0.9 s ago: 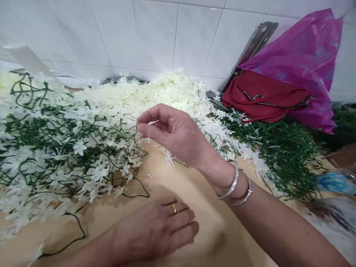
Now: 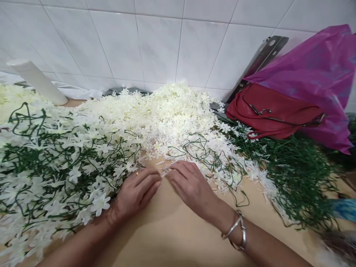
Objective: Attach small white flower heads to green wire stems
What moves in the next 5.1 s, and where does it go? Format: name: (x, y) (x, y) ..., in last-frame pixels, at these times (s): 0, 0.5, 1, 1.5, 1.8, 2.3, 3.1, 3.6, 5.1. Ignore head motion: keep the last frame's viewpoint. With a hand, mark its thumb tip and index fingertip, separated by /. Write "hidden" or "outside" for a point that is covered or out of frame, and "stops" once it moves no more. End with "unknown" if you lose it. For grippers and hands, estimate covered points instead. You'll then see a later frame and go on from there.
small white flower head: hidden hidden hidden hidden hidden hidden (178, 159) (176, 165) (192, 176)
left hand: (156, 179)/(162, 180) (151, 165)/(154, 159) (156, 171)/(161, 169) (156, 167)/(159, 172) (150, 166)/(157, 173) (172, 177)/(177, 175) (181, 165)/(177, 165) (181, 166)/(184, 163) (192, 174)/(190, 174)
right hand: (171, 180)/(164, 175) (179, 172)/(178, 161) (166, 149)/(165, 144) (195, 165)/(190, 161) (202, 149)/(201, 144) (208, 149)/(207, 151) (191, 164)/(192, 166) (203, 190)/(199, 196) (198, 179)/(197, 182)

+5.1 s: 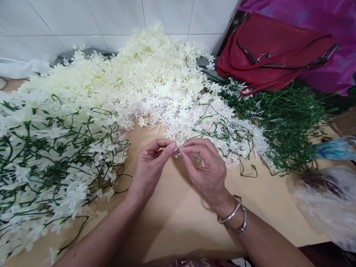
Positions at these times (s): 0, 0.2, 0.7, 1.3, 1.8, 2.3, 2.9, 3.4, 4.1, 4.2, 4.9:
green wire stem: hidden hidden hidden hidden hidden hidden (193, 142) (191, 138) (155, 135) (160, 136) (168, 144)
small white flower head: (178, 147) (180, 147) (181, 148) (185, 149) (186, 147) (199, 140) (222, 127) (220, 126) (205, 135) (202, 137) (178, 157)
white plastic stamen: (181, 149) (184, 148) (184, 148) (189, 149) (191, 147) (203, 138) (227, 126) (227, 127) (211, 134) (208, 137) hidden
left hand: (177, 145)/(175, 146) (178, 146)/(178, 146) (180, 148)/(179, 147) (181, 149)/(183, 149) (162, 137)/(167, 137) (154, 133)/(157, 131) (191, 163)/(202, 160) (185, 136)/(186, 137) (157, 129)/(151, 134) (161, 130)/(155, 133) (175, 146)/(169, 142)
right hand: (185, 149)/(183, 153) (186, 148)/(186, 151) (185, 147)/(186, 149) (187, 149)/(184, 148) (189, 147)/(188, 147) (199, 138)/(202, 138) (224, 128)/(227, 128) (224, 127)/(224, 128) (206, 135)/(207, 135) (203, 137)/(204, 137) (180, 156)/(179, 156)

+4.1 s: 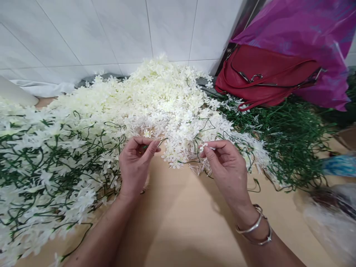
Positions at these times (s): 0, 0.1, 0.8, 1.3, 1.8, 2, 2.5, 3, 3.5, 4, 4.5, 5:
green wire stem: (157, 147) (162, 149) (169, 156) (179, 162) (177, 161) (179, 162) (169, 163) (168, 163) (166, 164) stops
small white flower head: (203, 148) (200, 150) (178, 168) (190, 158) (188, 159) (186, 160) (181, 163) (181, 162) (182, 162) (179, 163) (180, 159) (180, 162)
left hand: (160, 141)/(154, 146) (163, 143)/(157, 145) (175, 158)/(170, 154) (175, 163)/(184, 159) (176, 161)/(179, 163) (176, 162)/(179, 163) (180, 162)/(178, 166) (181, 161)/(178, 166) (181, 162)/(179, 168) stops
right hand: (205, 148)/(205, 148) (201, 149)/(202, 149) (180, 167)/(179, 167) (190, 156)/(191, 157) (188, 158)/(190, 161) (186, 160)/(187, 161) (181, 162)/(184, 165) (180, 160)/(183, 163) (181, 161)/(184, 162) (179, 162)/(182, 165) (182, 158)/(183, 157) (179, 160)/(182, 163)

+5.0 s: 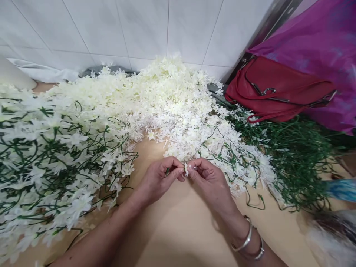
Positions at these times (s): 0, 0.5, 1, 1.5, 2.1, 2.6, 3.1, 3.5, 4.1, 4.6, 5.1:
green wire stem: (169, 171) (179, 218) (181, 216) (175, 208) (167, 200) (171, 214) stops
small white flower head: (186, 170) (189, 216) (200, 217) (189, 206) (183, 195) (185, 218) stops
white plastic stamen: hidden (194, 219) (206, 218) (194, 207) (187, 192) (189, 220) stops
small white flower head: (151, 135) (151, 135) (151, 135) (151, 135) (151, 135) (151, 135) (153, 129) (172, 165) (175, 170) stops
white plastic stamen: hidden hidden (189, 174) (192, 164) (175, 175) (176, 175) (179, 176) (184, 175) (177, 176) (179, 177) (181, 173)
left hand: (184, 169)/(182, 174) (185, 215)/(188, 214) (179, 219)/(179, 209) (172, 195)/(174, 198) (171, 192)/(171, 194) (151, 160)/(159, 154) (150, 135)/(152, 137) (176, 175)/(166, 168) (178, 180)/(172, 172) stops
right hand: (185, 168)/(187, 171) (217, 158)/(215, 159) (194, 174)/(193, 178) (195, 163)/(190, 167) (181, 170)/(183, 169) (182, 169)/(183, 170) (183, 170)/(183, 173) (184, 176)/(188, 176) (179, 176)/(177, 180) (181, 175)/(180, 180) (179, 174)/(182, 177)

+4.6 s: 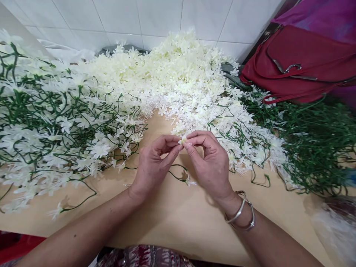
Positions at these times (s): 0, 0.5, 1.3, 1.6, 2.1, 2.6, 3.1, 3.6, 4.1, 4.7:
green wire stem: (177, 171) (177, 171) (177, 171) (180, 179) (179, 156) (179, 160) stops
small white flower head: (188, 181) (188, 181) (188, 181) (189, 182) (191, 158) (192, 161) (190, 160) (194, 158) (191, 161) (190, 162)
white plastic stamen: (192, 183) (192, 183) (192, 183) (193, 183) (196, 157) (197, 161) hidden hidden hidden hidden
small white flower head: (184, 140) (184, 140) (193, 138) (197, 135) (189, 144) (185, 148) (183, 151) (186, 150) (185, 151) (184, 154)
white plastic stamen: (186, 143) (188, 141) (199, 137) (205, 135) (193, 141) (189, 145) (187, 148) hidden hidden hidden
left hand: (184, 146)/(181, 142) (185, 146)/(181, 142) (179, 151)/(182, 148) (186, 170)/(187, 172) (184, 148)/(180, 149) (184, 152)/(179, 154) (181, 154)/(180, 156) (182, 154)/(182, 153) (182, 154)/(180, 155) (181, 155)/(181, 158)
right hand: (188, 142)/(187, 145) (186, 142)/(188, 145) (192, 137)/(197, 138) (196, 135)/(203, 136) (188, 143)/(190, 144) (182, 148)/(187, 149) (182, 149)/(184, 151) (184, 148)/(185, 145) (182, 150)/(187, 152) (181, 152)/(186, 155)

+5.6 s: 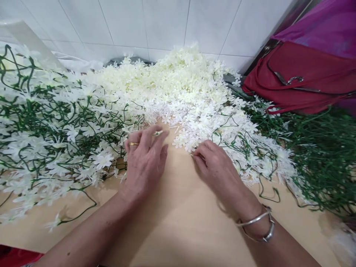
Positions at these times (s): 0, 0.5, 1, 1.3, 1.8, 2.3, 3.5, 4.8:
small white flower head: (178, 142) (182, 147) (183, 146) (187, 152) (191, 152) stops
left hand: (164, 144)/(168, 133) (175, 151)/(176, 153) (179, 146)/(179, 142) (184, 154)/(187, 149) (186, 159)/(190, 153) (188, 159)/(190, 153) (186, 160)/(187, 154) (174, 152)/(177, 147)
right hand: (196, 154)/(195, 160) (198, 150)/(197, 156) (192, 153)/(191, 154) (191, 155)/(191, 155) (191, 158)/(195, 148) (190, 157)/(193, 147) (188, 157)/(192, 149) (192, 153)/(195, 156)

